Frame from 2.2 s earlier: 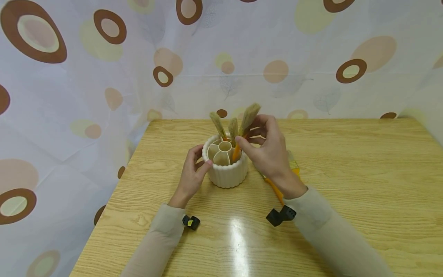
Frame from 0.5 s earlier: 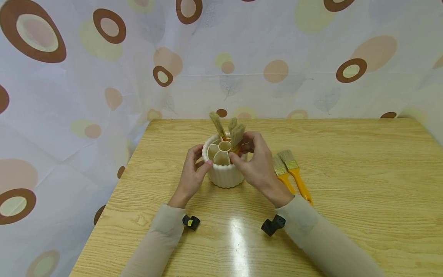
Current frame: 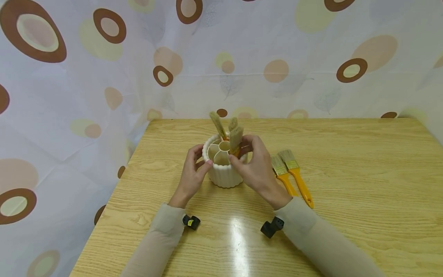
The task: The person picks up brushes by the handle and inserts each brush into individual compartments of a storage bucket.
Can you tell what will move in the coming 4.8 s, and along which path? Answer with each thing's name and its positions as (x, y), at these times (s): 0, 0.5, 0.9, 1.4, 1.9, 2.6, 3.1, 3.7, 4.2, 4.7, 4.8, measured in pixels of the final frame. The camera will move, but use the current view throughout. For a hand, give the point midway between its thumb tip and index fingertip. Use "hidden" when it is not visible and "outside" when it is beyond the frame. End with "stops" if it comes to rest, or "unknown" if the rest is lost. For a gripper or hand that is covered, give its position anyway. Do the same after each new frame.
right hand: (239, 148) (240, 150) (239, 151) (239, 151) (241, 151) (247, 152) (253, 153) (263, 150) (271, 151) (280, 151) (283, 150)

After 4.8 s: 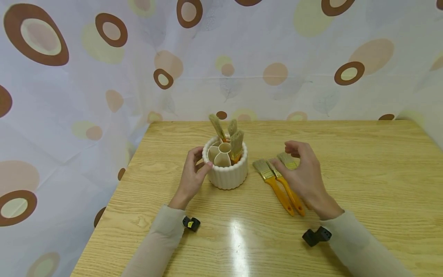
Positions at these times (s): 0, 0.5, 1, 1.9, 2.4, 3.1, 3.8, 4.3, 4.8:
orange-handled paintbrush: (292, 166) (292, 166) (292, 166) (292, 166) (292, 166) (292, 166) (296, 177) (296, 177) (301, 177)
right hand: (282, 152) (290, 154) (297, 152) (299, 154) (298, 157) (296, 162) (293, 166) (294, 168) (299, 169)

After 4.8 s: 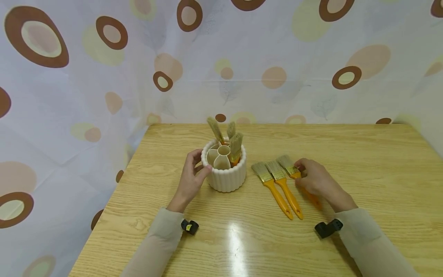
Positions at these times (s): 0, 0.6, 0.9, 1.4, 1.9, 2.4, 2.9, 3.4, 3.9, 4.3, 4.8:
orange-handled paintbrush: (299, 178) (300, 178) (301, 177) (301, 176) (302, 176) (302, 176) (303, 172) (303, 171) (304, 169) (304, 167) (304, 165)
right hand: (297, 171) (297, 170) (296, 170) (294, 168) (297, 169) (297, 168) (299, 166) (298, 165) (298, 163) (299, 161) (299, 158)

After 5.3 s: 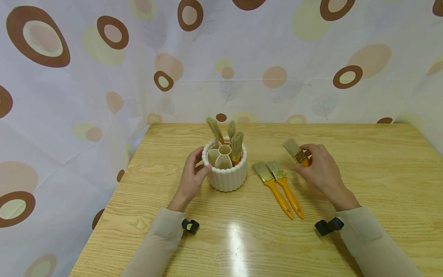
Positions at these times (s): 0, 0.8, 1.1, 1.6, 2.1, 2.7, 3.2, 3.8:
orange-handled paintbrush: (305, 163) (305, 163) (305, 162) (302, 161) (301, 161) (296, 157) (289, 155) (281, 149)
right hand: (301, 156) (300, 154) (300, 154) (298, 152) (297, 152) (293, 148) (286, 146) (279, 140)

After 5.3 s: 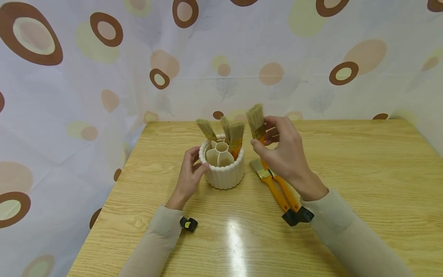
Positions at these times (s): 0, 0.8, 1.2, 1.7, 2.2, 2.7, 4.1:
orange-handled paintbrush: (262, 139) (251, 136) (246, 134) (242, 132) (239, 129) (238, 131) (233, 143)
right hand: (261, 132) (251, 129) (247, 129) (244, 127) (242, 125) (241, 127) (236, 142)

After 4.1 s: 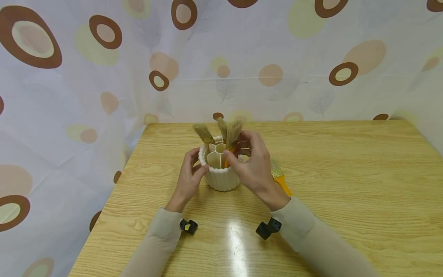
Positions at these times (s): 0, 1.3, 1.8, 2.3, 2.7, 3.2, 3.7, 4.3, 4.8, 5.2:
orange-handled paintbrush: (232, 145) (231, 149) (230, 152) (229, 154) (228, 155) (231, 155) stops
right hand: (235, 144) (234, 150) (233, 152) (232, 155) (232, 155) (234, 156) (239, 156) (245, 155) (252, 154) (260, 153)

